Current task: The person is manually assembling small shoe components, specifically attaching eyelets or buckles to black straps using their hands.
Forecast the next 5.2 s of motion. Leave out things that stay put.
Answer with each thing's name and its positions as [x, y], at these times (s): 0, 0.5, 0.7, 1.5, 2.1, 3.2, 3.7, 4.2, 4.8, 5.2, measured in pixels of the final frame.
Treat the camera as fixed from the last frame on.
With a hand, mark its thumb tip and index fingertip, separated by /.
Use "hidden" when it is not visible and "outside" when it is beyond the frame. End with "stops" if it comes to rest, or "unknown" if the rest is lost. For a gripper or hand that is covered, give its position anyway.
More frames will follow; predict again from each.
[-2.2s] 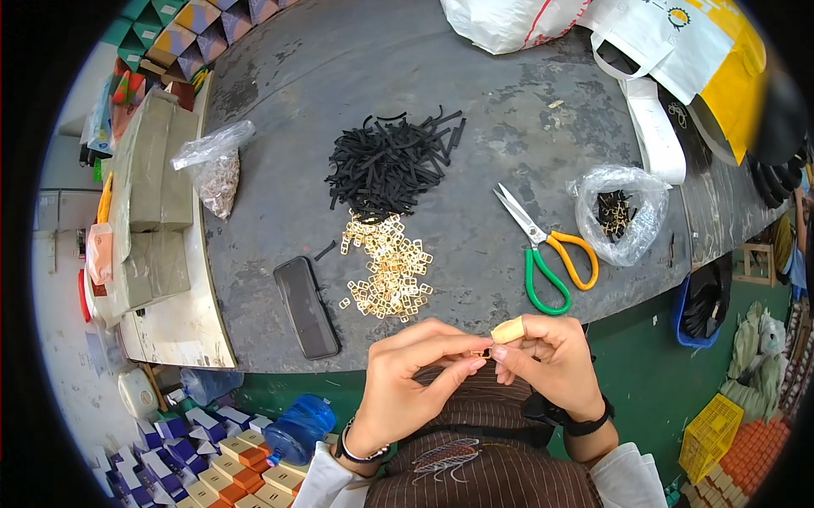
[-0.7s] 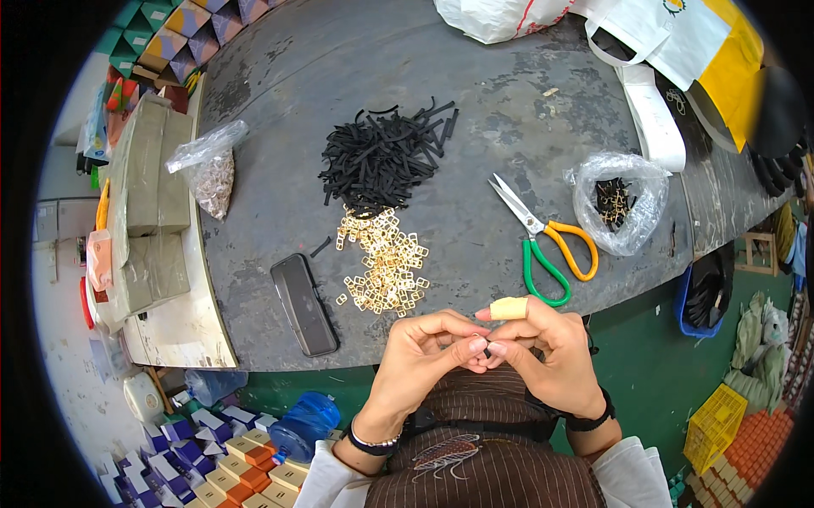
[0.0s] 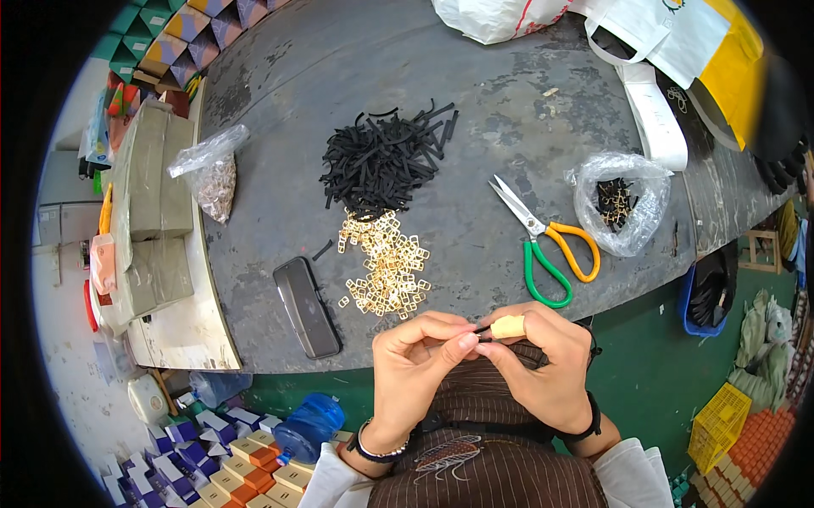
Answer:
short black strap: [485, 333] [487, 337] [487, 340] [483, 338] [484, 338] [483, 339] [478, 342] [479, 340] [455, 336] [462, 345]
left hand: [469, 339]/[470, 331] [470, 341]/[472, 328] [470, 341]/[472, 329] [463, 336]/[465, 328] [467, 336]/[466, 326] [466, 335]/[467, 327] [462, 333]/[467, 330] [477, 353]/[480, 317] [461, 339]/[470, 323] [463, 350]/[474, 330]
right hand: [484, 344]/[497, 331] [493, 347]/[500, 340] [493, 348]/[499, 343] [495, 347]/[506, 301] [498, 344]/[504, 302] [490, 339]/[494, 305] [489, 345]/[482, 323] [489, 332]/[492, 329] [478, 345]/[477, 338] [471, 351]/[473, 340]

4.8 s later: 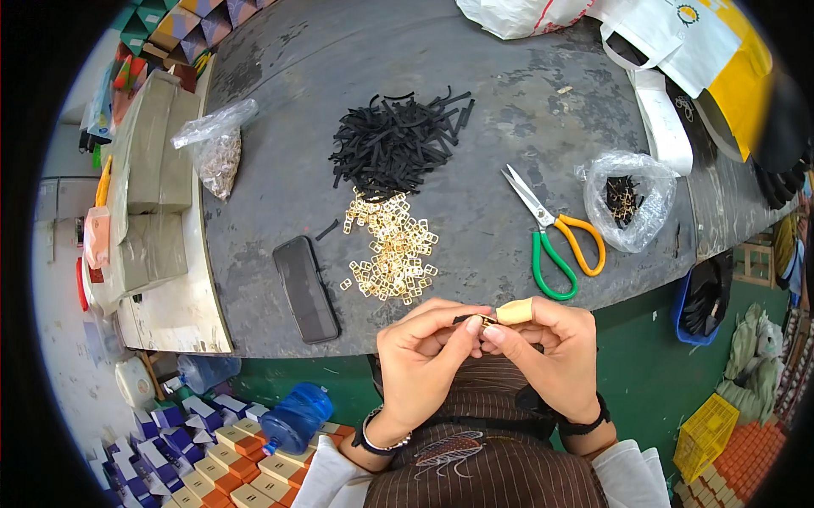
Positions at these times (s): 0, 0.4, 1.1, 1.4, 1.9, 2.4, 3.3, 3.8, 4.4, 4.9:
small gold buckle: [486, 321] [487, 330] [481, 321] [478, 320] [481, 322] [486, 323] [491, 345] [493, 339] [500, 333] [502, 335]
short black strap: [468, 319] [476, 327] [464, 324] [460, 319] [467, 324] [468, 329] [486, 342] [485, 340] [490, 338] [495, 337]
left hand: [474, 322]/[483, 307] [476, 333]/[489, 313] [469, 330]/[481, 308] [466, 325]/[474, 310] [456, 320]/[459, 323] [452, 325]/[458, 329] [479, 356]/[472, 350] [482, 355]/[478, 347] [491, 349]/[488, 343] [481, 352]/[484, 345]
right hand: [492, 329]/[490, 322] [486, 333]/[487, 323] [486, 323]/[481, 319] [484, 322]/[479, 325] [485, 327]/[486, 334] [488, 333]/[494, 338] [486, 349]/[497, 358] [492, 346]/[492, 345] [501, 340]/[501, 338] [505, 335]/[501, 334]

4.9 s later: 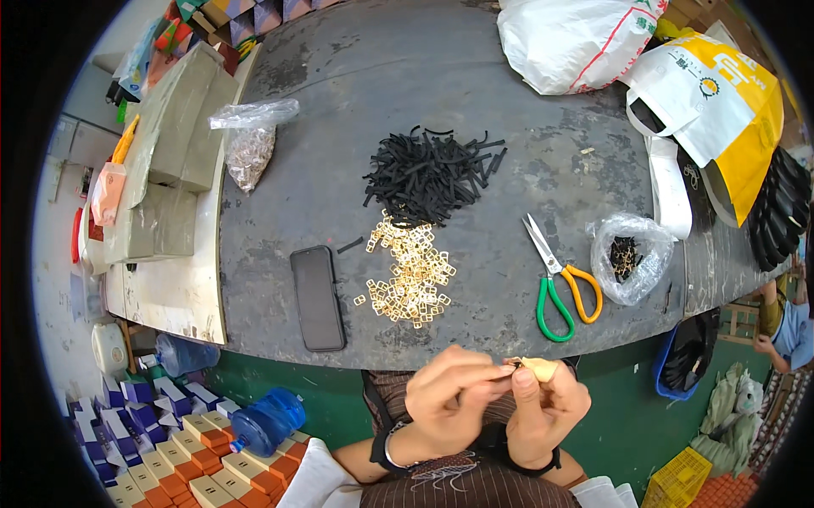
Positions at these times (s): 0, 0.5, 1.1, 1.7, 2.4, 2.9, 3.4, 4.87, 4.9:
small gold buckle: [515, 362] [514, 363] [508, 351] [510, 367] [507, 364] [515, 342] hidden [615, 253] [615, 253]
short black strap: [509, 363] [510, 369] [515, 340] [513, 351] [516, 357] [522, 336] hidden hidden hidden
left hand: [497, 375]/[498, 370] [496, 367]/[504, 359] [498, 360]/[497, 350] [501, 372]/[499, 364] [505, 368]/[504, 357] [486, 362]/[483, 351] [421, 271]/[409, 244] [446, 279]/[441, 273] [447, 280]/[443, 274]
right hand: [518, 362]/[513, 362] [510, 369]/[521, 363] [506, 371]/[513, 355] [512, 361]/[529, 327] [518, 362]/[516, 350] [528, 336]/[528, 333] [580, 240]/[580, 232] [494, 219]/[492, 206] [493, 219]/[492, 206]

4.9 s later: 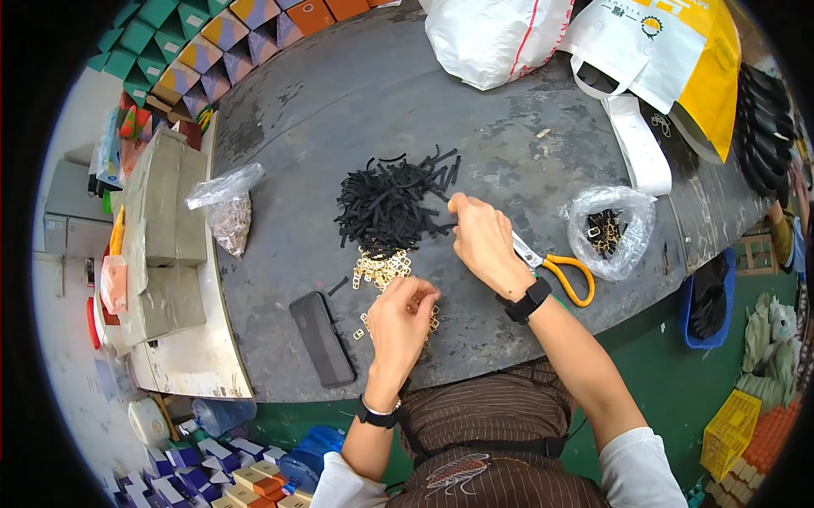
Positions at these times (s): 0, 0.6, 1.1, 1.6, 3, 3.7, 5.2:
small gold buckle: hidden [451, 348] [466, 377] [472, 388] [486, 390] [471, 371] [480, 363]
short black strap: [441, 194] [452, 225] [484, 356] [482, 381] [480, 389] [477, 370] [467, 370]
left hand: [433, 297]/[428, 293] [450, 357]/[442, 347] [462, 385]/[468, 361] [463, 392]/[481, 370] [474, 397]/[498, 370] [461, 371]/[479, 355] [472, 373]/[481, 354]
right hand: [467, 227]/[463, 215] [467, 238]/[468, 231] [503, 358]/[495, 347] [502, 381]/[491, 377] [498, 377]/[486, 380] [486, 368]/[477, 363] [491, 362]/[492, 341]

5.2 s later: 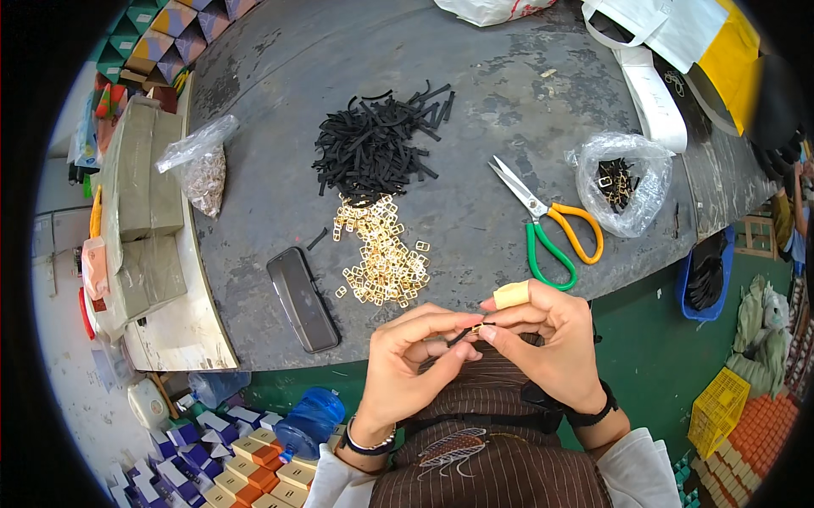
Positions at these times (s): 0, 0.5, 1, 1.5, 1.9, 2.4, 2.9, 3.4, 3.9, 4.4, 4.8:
short black strap: [462, 337] [479, 331] [484, 331] [479, 339] [465, 332] [449, 331] [450, 333] [456, 331] [461, 329] [467, 328] [470, 332]
left hand: [467, 340]/[478, 317] [461, 330]/[465, 318] [463, 329]/[465, 318] [464, 333]/[470, 322] [478, 340]/[483, 313] [465, 333]/[476, 315] [465, 335]/[476, 314] [467, 340]/[479, 318] [464, 327]/[475, 316] [459, 330]/[468, 316] [462, 322]/[468, 316]
right hand: [490, 327]/[490, 302] [488, 330]/[489, 301] [495, 334]/[493, 302] [489, 336]/[486, 326] [494, 323]/[492, 317] [492, 330]/[485, 325] stops

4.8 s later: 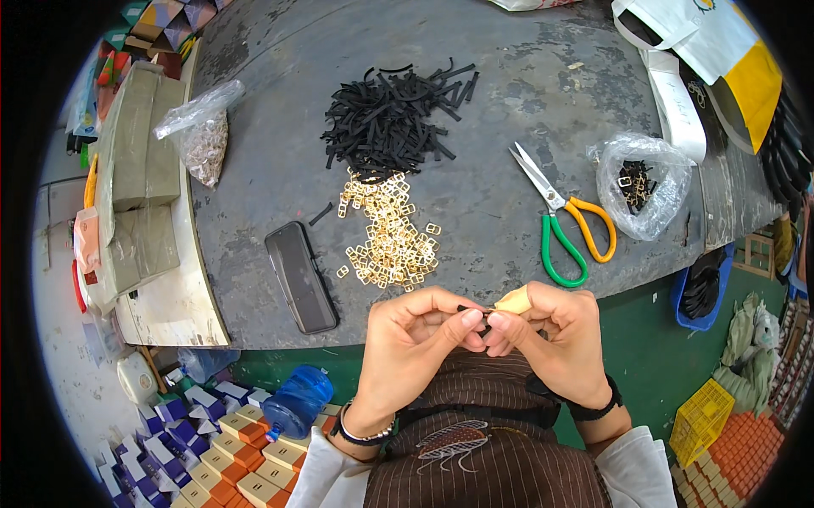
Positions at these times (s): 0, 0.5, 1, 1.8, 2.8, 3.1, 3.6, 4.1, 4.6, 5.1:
small gold buckle: [488, 312] [488, 312] [496, 311] [508, 330] [526, 337] [530, 340] [524, 349] [530, 304] [520, 315] [517, 312]
short black strap: [483, 325] [476, 311] [479, 314] [501, 329] [518, 329] [529, 326] [526, 336] [521, 308] [515, 318] [501, 316]
left hand: [476, 314]/[482, 307] [468, 308]/[470, 306] [468, 315]/[469, 311] [492, 348]/[496, 335] [509, 340]/[515, 360] [511, 355]/[521, 356] [522, 355]/[507, 364] [518, 324]/[512, 317] [506, 318]/[509, 317] [505, 319]/[508, 310]
right hand: [495, 315]/[494, 321] [495, 318]/[498, 327] [498, 318]/[507, 328] [505, 334]/[508, 348] [517, 339]/[534, 337] [521, 345]/[537, 346] [517, 354]/[527, 351] [535, 298]/[530, 309] [526, 310]/[520, 325] [524, 304]/[519, 318]

